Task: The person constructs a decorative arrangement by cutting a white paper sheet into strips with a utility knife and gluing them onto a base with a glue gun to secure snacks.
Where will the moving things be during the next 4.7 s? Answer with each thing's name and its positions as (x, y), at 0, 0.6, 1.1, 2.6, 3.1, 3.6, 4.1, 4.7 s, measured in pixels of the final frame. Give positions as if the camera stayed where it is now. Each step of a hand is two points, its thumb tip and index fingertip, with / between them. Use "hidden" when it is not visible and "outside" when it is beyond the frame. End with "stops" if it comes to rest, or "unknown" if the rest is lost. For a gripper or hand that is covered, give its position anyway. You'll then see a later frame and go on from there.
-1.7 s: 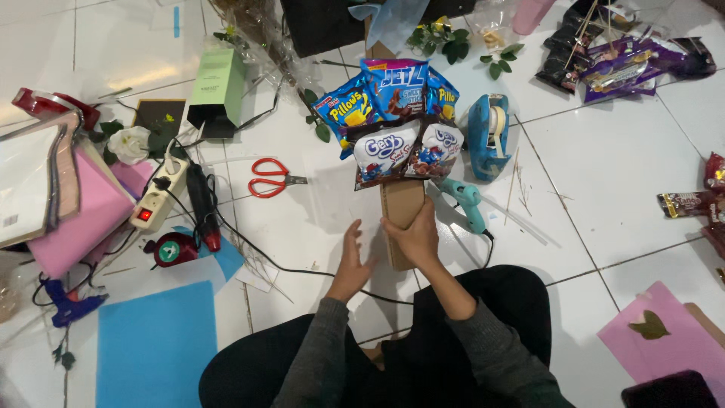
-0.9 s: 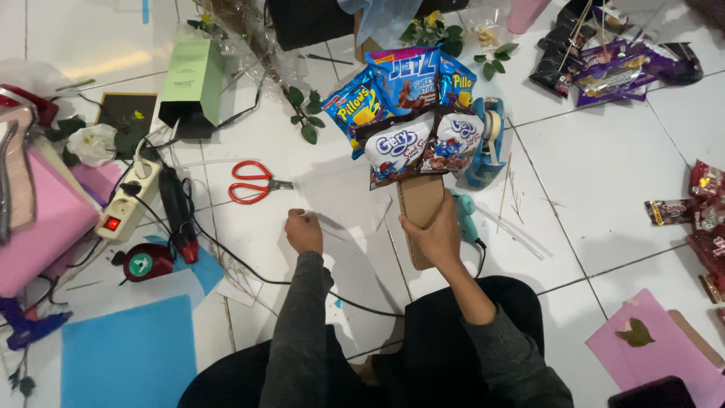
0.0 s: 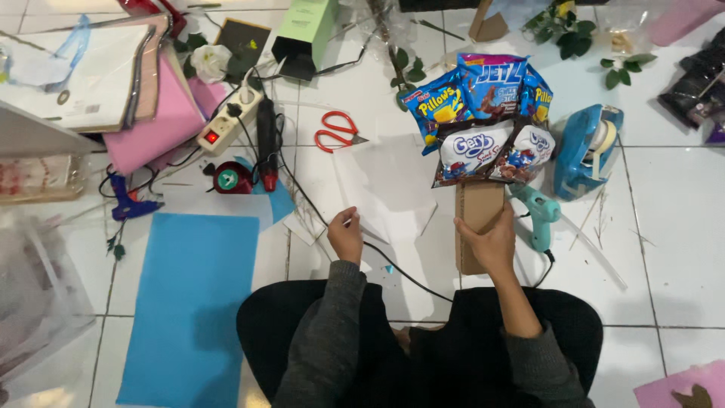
snack bouquet with cardboard handle: (485, 147) (434, 184) (429, 184) (417, 210) stops
white backing sheet with cut corners: (383, 193) (374, 199) (373, 205) hidden hidden hidden hidden hidden
left hand: (354, 214)/(353, 208) (356, 214)/(354, 206) (365, 214)/(361, 204) (343, 193)/(336, 189) (347, 184)/(342, 182) (345, 192)/(343, 184) (348, 195)/(346, 185) (351, 197)/(348, 185)
right hand: (457, 219)/(503, 201) (430, 248)/(472, 224) (428, 248)/(467, 217) (423, 276)/(458, 241) (434, 274)/(464, 239) stops

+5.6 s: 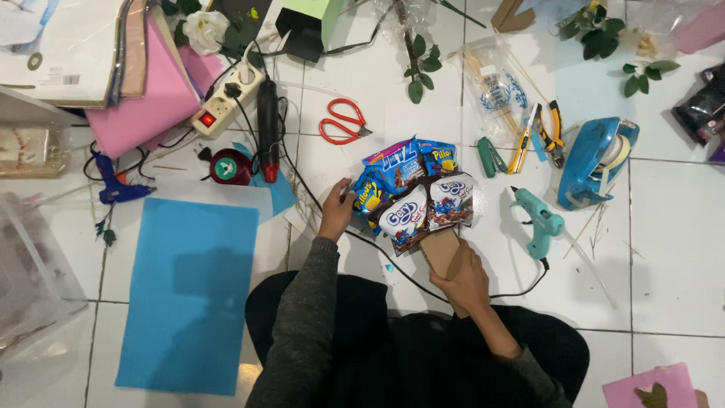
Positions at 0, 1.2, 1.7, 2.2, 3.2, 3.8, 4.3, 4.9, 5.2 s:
left hand: (354, 194)/(350, 180) (354, 194)/(351, 180) (398, 197)/(385, 176) (444, 197)/(414, 167) (432, 198)/(407, 168) (427, 199)/(408, 168) (387, 193)/(371, 163) (379, 189)/(359, 165) (377, 191)/(357, 166)
right hand: (429, 274)/(461, 240) (430, 276)/(463, 242) (432, 276)/(462, 242) (432, 277)/(461, 240) (428, 196)/(432, 170) (422, 188)/(422, 168) (440, 211)/(465, 183) (427, 269)/(441, 235) (425, 268)/(443, 237)

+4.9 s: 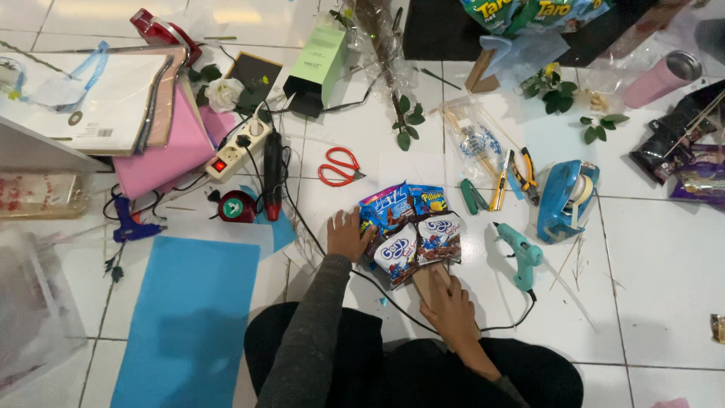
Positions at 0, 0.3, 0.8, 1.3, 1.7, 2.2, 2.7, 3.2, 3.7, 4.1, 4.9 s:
snack bouquet with cardboard handle: (415, 240) (416, 240) (415, 244) (424, 199) (409, 224) (410, 234) stops
white backing sheet with cut corners: hidden hidden hidden (423, 140) (413, 179) (412, 194) (412, 196) (411, 197) (409, 197) (410, 196) (412, 185)
left hand: (374, 227)/(356, 206) (373, 228)/(354, 206) (357, 210)/(343, 196) (416, 281)/(384, 239) (398, 291)/(373, 247) (401, 292)/(379, 250) (386, 237)/(388, 242) (381, 236)/(381, 240) (382, 238)/(381, 244) (389, 239)/(384, 234) (411, 236)/(414, 210)
right hand: (421, 303)/(433, 269) (419, 302)/(435, 271) (423, 306)/(436, 275) (444, 251)/(425, 247) (422, 274)/(418, 256) (434, 274)/(433, 271) (430, 241)/(429, 245) (425, 242)/(426, 245) (423, 245)/(423, 246) (428, 238)/(436, 237) (417, 237)/(423, 210)

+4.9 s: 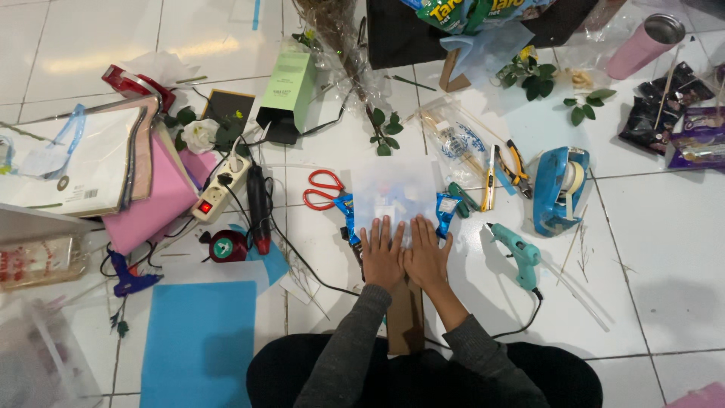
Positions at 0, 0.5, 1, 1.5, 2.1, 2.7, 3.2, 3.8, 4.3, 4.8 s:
snack bouquet with cardboard handle: (400, 244) (400, 244) (399, 249) (370, 230) (295, 201) stops
white backing sheet with cut corners: (394, 202) (394, 202) (399, 214) (370, 190) (287, 160) stops
translucent white paper sheet: hidden hidden hidden hidden (399, 224) (424, 240) (412, 251) (409, 248) stops
left hand: (404, 248)/(403, 222) (404, 233)/(396, 205) (401, 293)/(381, 265) (394, 293)/(360, 263) (324, 253)/(302, 238) (396, 278)/(399, 254) (388, 272)/(391, 252) (383, 270)/(384, 242) (386, 268)/(386, 244) (419, 278)/(420, 248)
right hand: (410, 248)/(413, 220) (412, 241)/(420, 212) (420, 300)/(448, 283) (386, 293)/(386, 274) (416, 246)/(454, 233) (451, 231)/(471, 205) (418, 256)/(420, 235) (411, 256)/(416, 233) (410, 255)/(416, 233) (422, 242)/(420, 219)

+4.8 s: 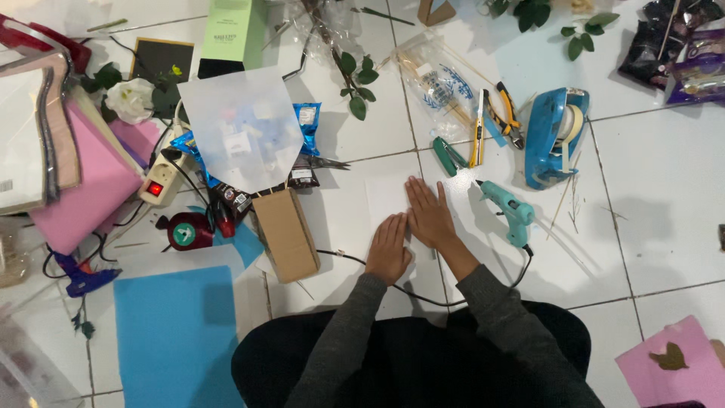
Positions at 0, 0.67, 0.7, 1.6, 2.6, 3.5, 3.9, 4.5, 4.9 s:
translucent white paper sheet: (397, 213) (394, 210) (393, 209) (388, 201) (392, 198) (386, 190) (388, 187) (387, 192) (360, 208)
yellow utility knife: (477, 136) (477, 136) (477, 136) (436, 255) (433, 229) (421, 190) (416, 129) (408, 125) (408, 125)
left hand: (406, 248)/(406, 217) (425, 253)/(406, 218) (426, 254)/(406, 218) (413, 210)/(397, 183) (418, 216)/(403, 184) (417, 217)/(402, 185) (417, 216)/(402, 184) (379, 205)/(378, 175) (369, 235)/(361, 213)
right hand: (408, 209)/(404, 184) (416, 217)/(413, 193) (414, 207)/(413, 184) (447, 266)/(446, 264) (439, 238)/(437, 245) (427, 198)/(426, 203) (420, 139)/(421, 141) (420, 199)/(427, 198) (423, 221)/(421, 215)

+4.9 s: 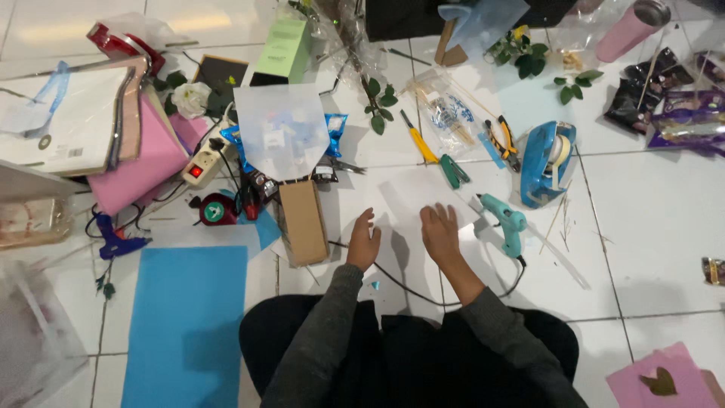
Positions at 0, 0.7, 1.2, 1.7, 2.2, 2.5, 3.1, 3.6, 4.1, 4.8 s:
translucent white paper sheet: (372, 204) (390, 217) (383, 217) (382, 217) (383, 218) (381, 219) (381, 221) (382, 228) (382, 228) (372, 223)
translucent white paper strip: (428, 206) (457, 218) (457, 218) (457, 218) (457, 218) (457, 218) (445, 231) (415, 228) (411, 224) (406, 222)
teal glue gun: (506, 221) (508, 216) (454, 237) (430, 235) (446, 240) (482, 221) stops
left hand: (377, 229)/(371, 209) (412, 254)/(393, 227) (416, 260)/(392, 215) (416, 260)/(392, 215) (416, 260)/(391, 215) (400, 248)/(392, 216) (389, 244)/(391, 217) (402, 245)/(393, 221) (407, 254)/(400, 232) (404, 262)/(380, 230)
right hand: (427, 223)/(426, 216) (494, 239)/(527, 233) (446, 255)/(451, 250) (432, 249)/(437, 249) (443, 252)/(447, 249) (472, 231)/(478, 226) (415, 259)/(420, 251) (425, 254)/(423, 253) (434, 256)/(431, 238) (416, 214)/(402, 202)

